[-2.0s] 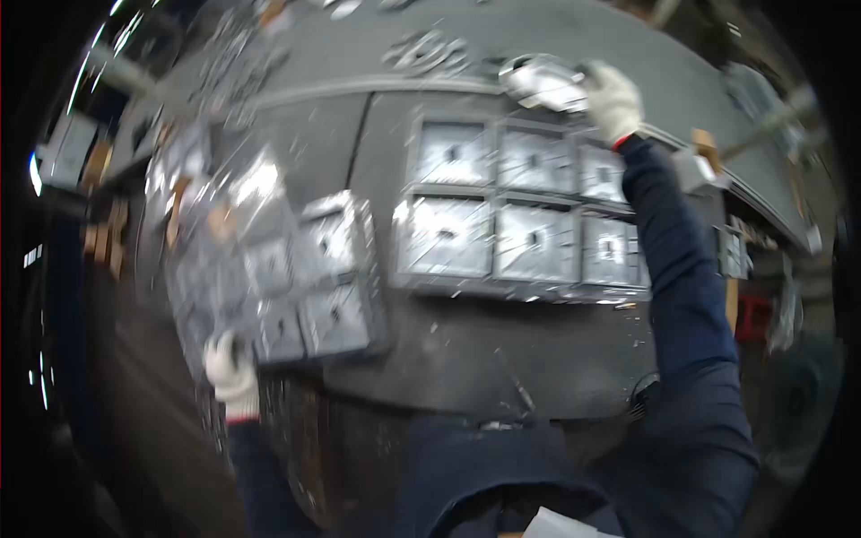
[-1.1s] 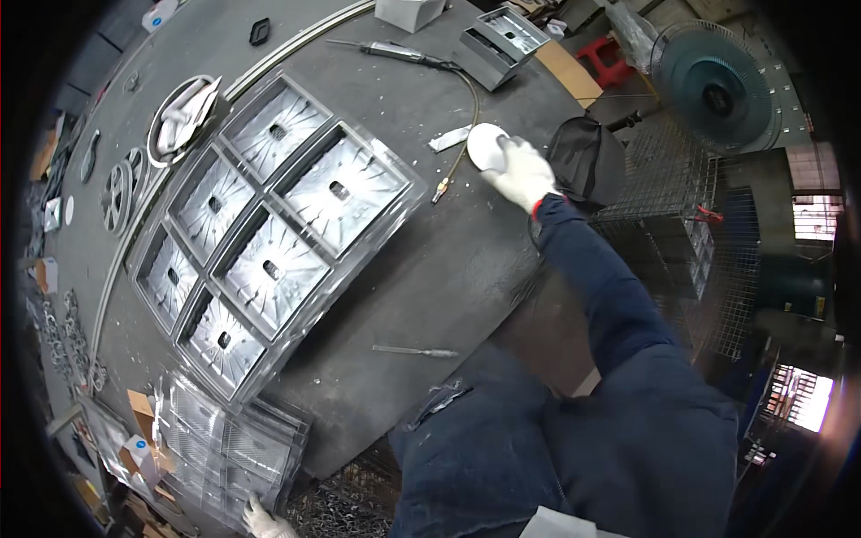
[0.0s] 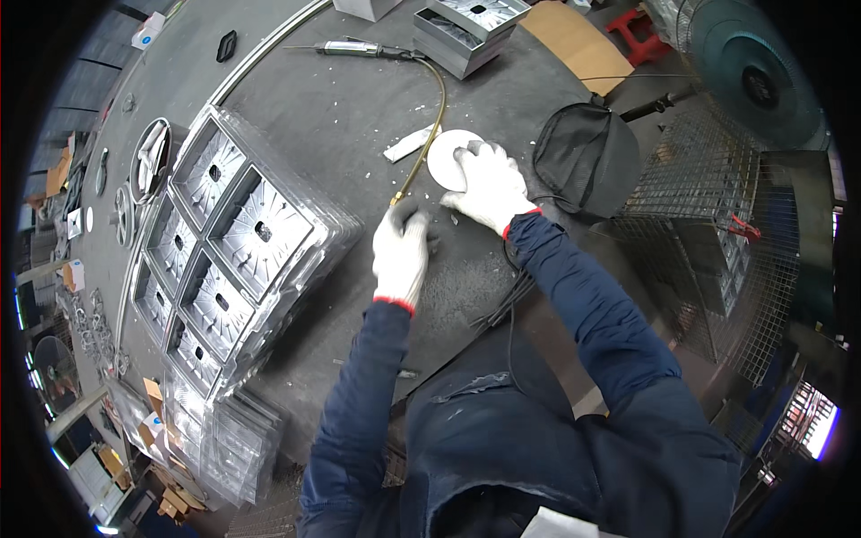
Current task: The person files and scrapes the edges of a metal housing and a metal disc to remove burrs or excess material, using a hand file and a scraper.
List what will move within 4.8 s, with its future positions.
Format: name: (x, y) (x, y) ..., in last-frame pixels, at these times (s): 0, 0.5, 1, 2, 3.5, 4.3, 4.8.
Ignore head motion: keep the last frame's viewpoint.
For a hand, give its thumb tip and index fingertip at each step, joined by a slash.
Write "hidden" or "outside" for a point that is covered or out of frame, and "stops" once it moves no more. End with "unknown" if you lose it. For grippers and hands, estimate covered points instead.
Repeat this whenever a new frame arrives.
round sandpaper disc: (455, 159) (455, 159) (465, 152) (473, 143) (359, 284) (314, 493) (309, 485)
left hand: (421, 213)/(415, 204) (435, 175)/(430, 174) (438, 168)/(438, 166) (454, 153)/(456, 153) (357, 260)/(350, 246) (335, 463)/(317, 452) (333, 464)/(311, 449)
right hand: (451, 195)/(461, 155) (452, 184)/(459, 147) (459, 187)/(469, 142) (468, 176)/(471, 159) (420, 233)/(408, 187) (343, 456)/(328, 459) (330, 447)/(318, 444)

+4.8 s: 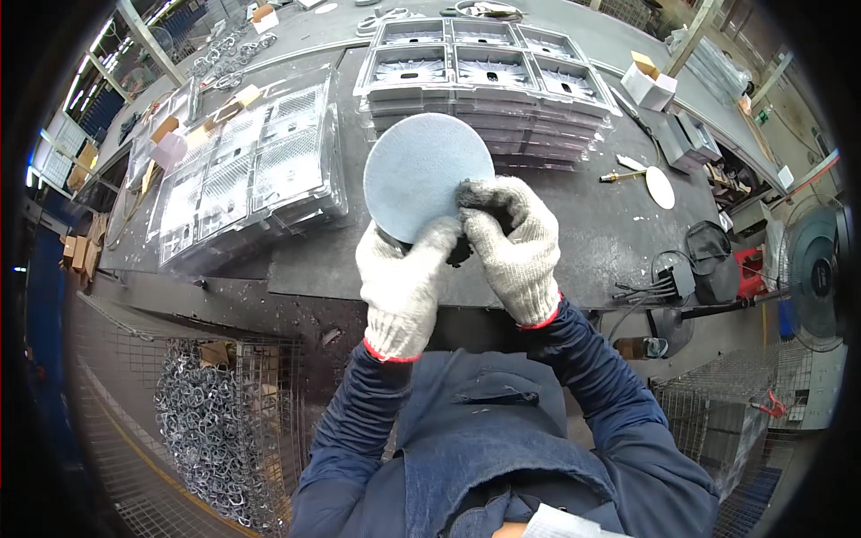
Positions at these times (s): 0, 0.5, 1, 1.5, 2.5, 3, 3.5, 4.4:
round sandpaper disc: (428, 179) (446, 171) (468, 160) (454, 162) (457, 157) (485, 171) (477, 179) (487, 191)
left hand: (451, 223)/(433, 196) (448, 207)/(432, 179) (458, 189)/(456, 182) (456, 198)/(449, 193) (462, 191)/(446, 177) (464, 201)/(463, 196) (465, 205)/(465, 197) (476, 205)/(469, 178)
right hand: (466, 212)/(464, 191) (484, 200)/(479, 179) (491, 196)/(491, 187) (479, 220)/(478, 194) (513, 193)/(529, 168) (509, 193)/(505, 183) (500, 209)/(492, 192) (513, 206)/(498, 200)

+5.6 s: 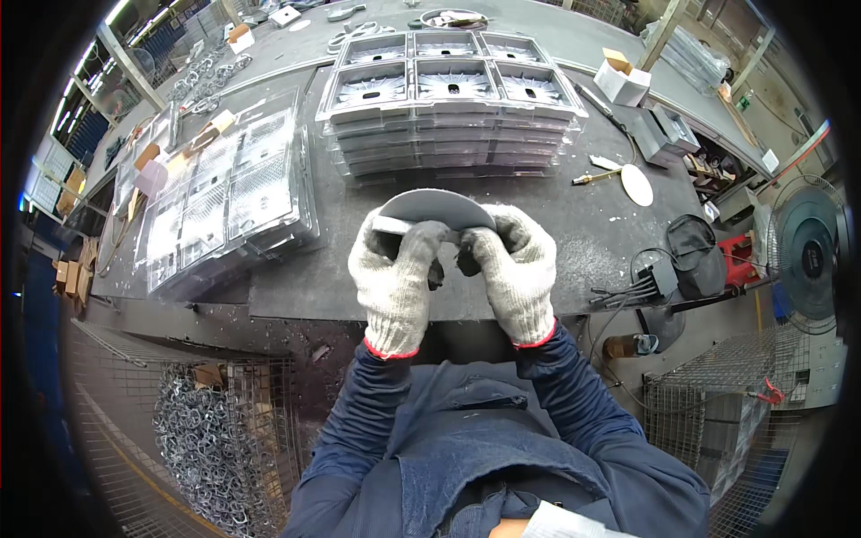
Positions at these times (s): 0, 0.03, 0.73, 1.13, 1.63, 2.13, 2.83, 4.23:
round sandpaper disc: (435, 213) (434, 213) (431, 220) (425, 226) (434, 237) (441, 241) (520, 221) (511, 249)
square metal housing: (371, 86) (371, 86) (371, 86) (371, 86) (371, 86) (371, 86) (387, 78) (388, 245)
left hand: (428, 228)/(414, 207) (430, 232)/(413, 201) (437, 233)/(424, 196) (432, 225)/(419, 199) (440, 243)/(435, 226) (445, 251)/(437, 224) (409, 82)/(383, 88) (386, 231)/(372, 214)
right hand: (468, 232)/(465, 208) (471, 231)/(467, 208) (463, 245)/(450, 225) (452, 246)/(450, 223) (454, 250)/(443, 245) (458, 256)/(444, 250) (520, 233)/(518, 212) (515, 258)/(509, 238)

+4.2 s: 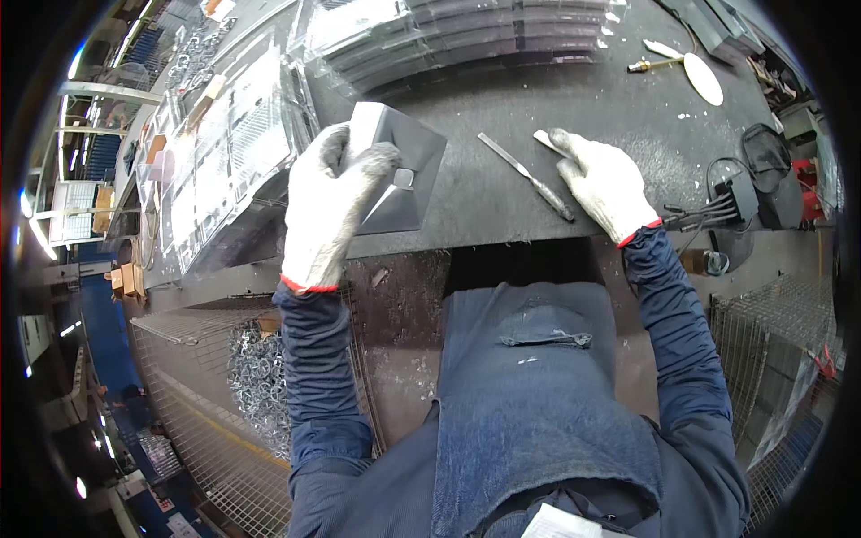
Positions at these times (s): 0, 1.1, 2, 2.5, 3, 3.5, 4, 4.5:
square metal housing: (396, 169) (404, 173) (416, 169) (411, 166) (410, 165) (417, 162) (425, 149) (429, 176)
flat metal hand file: (526, 175) (509, 191) (448, 204) (438, 203) (438, 199) (450, 201) (509, 123) (453, 107)
left hand: (390, 153)/(375, 135) (400, 153)/(393, 144) (422, 155)/(410, 143) (422, 150)/(408, 140) (423, 149)/(414, 140) (418, 161)/(398, 145) (424, 207)/(392, 167) (413, 190)/(394, 142)
right hand: (568, 161)/(558, 138) (538, 211)/(531, 192) (476, 234)/(468, 217) (468, 225)/(449, 198) (467, 224)/(450, 196) (476, 220)/(465, 201) (519, 137)/(505, 134) (465, 140)/(465, 125)

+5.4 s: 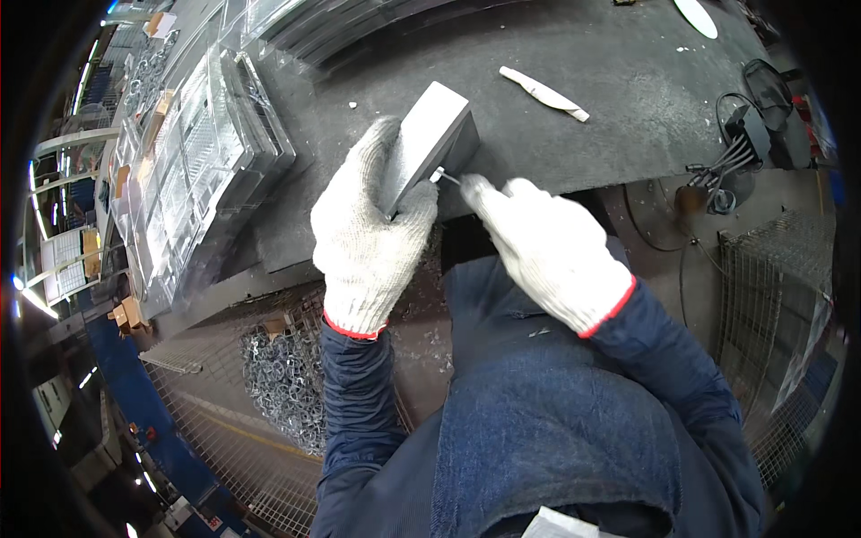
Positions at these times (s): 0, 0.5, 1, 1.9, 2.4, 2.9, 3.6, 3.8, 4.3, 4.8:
round sandpaper disc: (545, 94) (545, 94) (539, 71) (433, 141) (431, 126) (429, 136) (443, 131) (442, 129) (432, 133) hidden
square metal housing: (428, 151) (394, 137) (392, 132) (406, 127) (404, 121) (402, 125) (398, 129) (394, 130) (398, 143) (429, 118)
flat metal hand file: (460, 184) (511, 159) (525, 137) stops
left hand: (417, 184)/(387, 122) (397, 159)/(343, 122) (356, 138)/(332, 113) (390, 146)/(356, 115) (392, 143)/(357, 108) (393, 147)/(355, 112) (387, 151)/(349, 115) (383, 153)/(346, 116) (419, 178)/(343, 156) (428, 115)/(390, 84)
right hand: (502, 228)/(478, 186) (532, 192)/(517, 162) (543, 100)/(537, 73) (459, 179)/(443, 157) (456, 164)/(448, 144) (463, 174)/(454, 152) (458, 174)/(460, 162) (447, 175)/(442, 154) (462, 171)/(434, 144) (467, 187)/(440, 162)

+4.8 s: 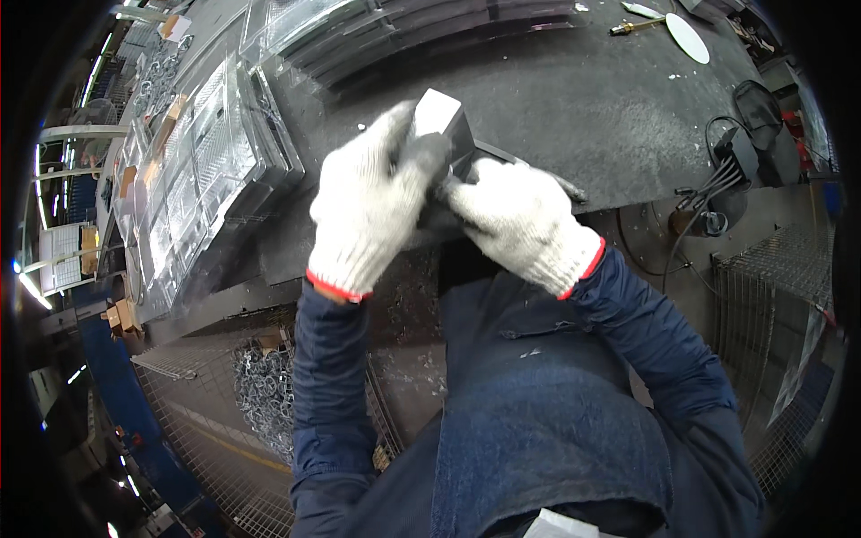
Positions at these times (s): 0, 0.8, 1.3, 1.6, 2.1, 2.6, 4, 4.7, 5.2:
round sandpaper disc: hidden hidden hidden hidden (434, 178) (443, 195) (435, 184) (445, 184) (452, 184)
square metal housing: (433, 145) (430, 150) (432, 147) (413, 162) (425, 151) (428, 154) (426, 145) stops
left hand: (434, 142)/(398, 110) (428, 130)/(413, 99) (430, 128)/(408, 95) (414, 205)/(345, 168) (438, 132)/(413, 84) (430, 134)/(410, 89) (432, 132)/(413, 91) (432, 128)/(410, 87) (424, 128)/(407, 90)
right hand: (466, 211)/(442, 187) (464, 210)/(451, 190) (467, 189)/(456, 170) (464, 188)/(459, 167) (452, 203)/(450, 182) (460, 223)/(461, 205) (450, 201)/(447, 188) (444, 204)/(436, 185) (473, 212)/(472, 190)

